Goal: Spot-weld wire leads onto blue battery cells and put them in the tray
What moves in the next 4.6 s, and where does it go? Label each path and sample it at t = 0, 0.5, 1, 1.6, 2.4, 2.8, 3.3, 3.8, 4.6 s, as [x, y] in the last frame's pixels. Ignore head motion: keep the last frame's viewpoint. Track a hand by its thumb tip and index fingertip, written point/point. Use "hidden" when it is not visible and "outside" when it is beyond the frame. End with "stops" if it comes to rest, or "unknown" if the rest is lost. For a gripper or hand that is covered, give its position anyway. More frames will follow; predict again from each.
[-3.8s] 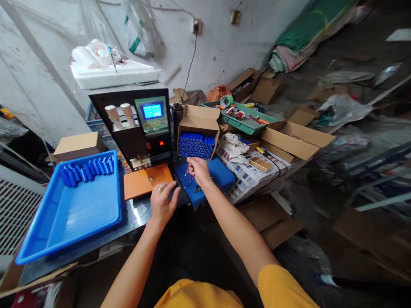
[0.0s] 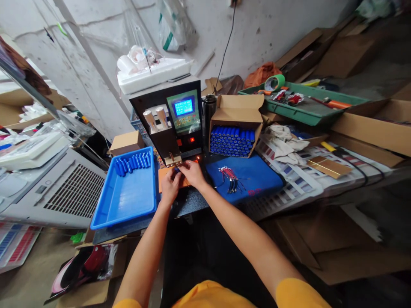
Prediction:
red and black wire lead: [178, 167] [181, 172] [182, 173] [183, 174] [180, 180] [183, 176] [186, 171] [183, 167] [179, 166]
left hand: [180, 172]/[180, 167] [180, 172]/[180, 170] [180, 172]/[181, 169] [178, 173]/[177, 168] [180, 181]/[181, 183] [179, 182]/[181, 175] [181, 175]/[181, 173] stops
right hand: [177, 165]/[177, 166] [182, 172]/[184, 175] [182, 172]/[186, 175] [184, 170]/[188, 175] [181, 179]/[182, 179] [184, 173]/[187, 175] [187, 167]/[190, 171] [184, 165]/[187, 170] [179, 165]/[179, 169]

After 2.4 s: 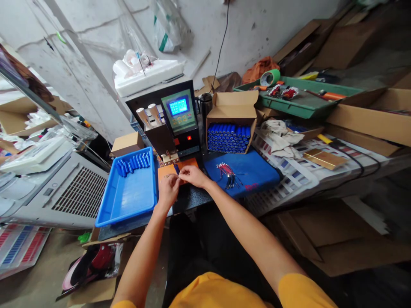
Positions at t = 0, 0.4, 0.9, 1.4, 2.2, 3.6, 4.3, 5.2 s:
blue battery cell: [177, 169] [175, 168] [175, 170] [175, 168] [175, 169] [174, 169] [174, 169] [197, 168]
red and black wire lead: [179, 177] [181, 173] [184, 168] [181, 165] [177, 164] [177, 165] [178, 165] hidden
left hand: [179, 178]/[180, 180] [177, 180]/[179, 172] [179, 173]/[180, 171] [180, 170]/[180, 170] [178, 170]/[179, 169] [178, 170]/[179, 171] [179, 170]/[180, 170] [196, 171]/[197, 163]
right hand: [179, 176]/[180, 176] [182, 170]/[185, 173] [184, 164]/[188, 168] [181, 163]/[185, 167] [177, 163]/[177, 166] [177, 163]/[177, 166] [178, 163]/[177, 167] [197, 169]/[197, 166]

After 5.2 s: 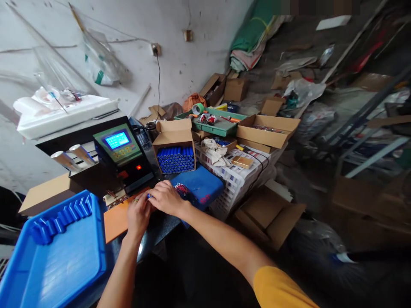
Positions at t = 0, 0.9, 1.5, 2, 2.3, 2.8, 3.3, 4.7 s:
blue battery cell: [149, 197] [185, 148] hidden hidden hidden hidden hidden hidden
red and black wire lead: hidden hidden [183, 187] [184, 176] [160, 191] [134, 207] [125, 206] [134, 200]
left hand: [149, 200]/[149, 191] [153, 200]/[153, 199] [149, 199]/[152, 199] [148, 200]/[150, 197] [155, 202]/[154, 197] [131, 210]/[137, 208] [107, 212]/[112, 211] [131, 204]/[131, 202]
right hand: [149, 197]/[148, 194] [185, 154]/[180, 151] [181, 187]/[186, 188] [180, 168]/[185, 173] [158, 179]/[163, 184] [132, 203]/[136, 204] [125, 204]/[130, 204] [132, 195]/[136, 198]

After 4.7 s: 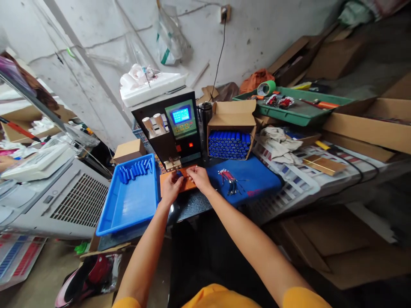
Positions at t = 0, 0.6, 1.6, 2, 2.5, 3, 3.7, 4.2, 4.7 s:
red and black wire lead: [186, 174] [180, 171] [180, 172] [181, 176] [185, 178] [180, 184] [182, 179] [187, 174] [184, 171]
left hand: [183, 177]/[182, 175] [181, 177]/[181, 172] [181, 177]/[181, 173] [181, 176]/[181, 174] [183, 188]/[183, 188] [181, 185]/[183, 187] [180, 178]/[182, 173] [176, 176]/[174, 173] [181, 177]/[181, 174]
right hand: [185, 169]/[187, 173] [178, 170]/[178, 171] [178, 170]/[179, 172] [180, 174]/[186, 180] [182, 169]/[187, 177] [179, 183]/[181, 185] [182, 179]/[186, 181] [187, 171]/[190, 176] [185, 169]/[188, 173]

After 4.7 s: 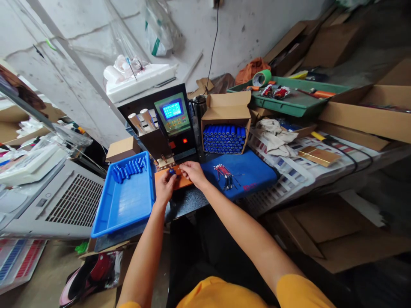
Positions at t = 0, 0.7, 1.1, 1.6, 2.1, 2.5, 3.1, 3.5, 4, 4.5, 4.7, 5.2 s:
blue battery cell: [171, 172] [170, 172] [170, 173] [170, 172] [170, 173] [198, 158] [241, 134] [240, 130] hidden hidden hidden hidden
red and black wire lead: hidden hidden hidden hidden hidden hidden hidden hidden [223, 168] [227, 168] [235, 159] [201, 177]
left hand: [175, 174]/[176, 171] [175, 173]/[176, 168] [175, 173]/[176, 169] [175, 173]/[176, 168] [174, 173]/[176, 169] [178, 179]/[178, 174] [188, 183]/[186, 180] [188, 184]/[187, 181] [186, 184]/[186, 182] [186, 183]/[186, 183] [186, 183]/[186, 183] [199, 184]/[198, 181]
right hand: [179, 165]/[182, 169] [173, 166]/[174, 170] stops

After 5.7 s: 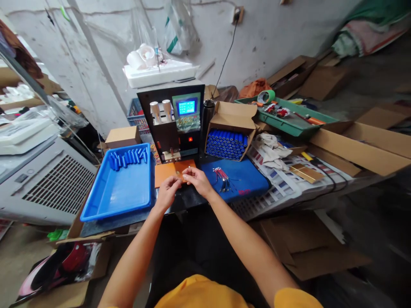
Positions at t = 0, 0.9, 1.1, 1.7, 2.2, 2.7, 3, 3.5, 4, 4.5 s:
blue battery cell: hidden hidden [144, 155] [174, 168] [172, 168] [172, 168] [172, 168] [172, 168] [172, 169] [177, 168]
red and black wire lead: [180, 177] [177, 170] [179, 170] [184, 169] [178, 163] [177, 163] [177, 163] [177, 163] [182, 168] [182, 170]
left hand: [181, 180]/[181, 184] [147, 157]/[145, 155] [147, 157]/[146, 157] [178, 170]/[178, 167] [178, 169]/[178, 165] [177, 170]/[177, 166] [177, 170]/[177, 166] [177, 169]/[177, 166] [178, 171]/[178, 166] [171, 175]/[170, 174]
right hand: [183, 175]/[183, 174] [178, 169]/[180, 171] [180, 169]/[181, 171] [184, 165]/[186, 167] [177, 162]/[177, 164] [176, 162]/[176, 165] [176, 162]/[176, 164] [176, 162]/[176, 165] [180, 165]/[185, 171] [180, 163]/[185, 171]

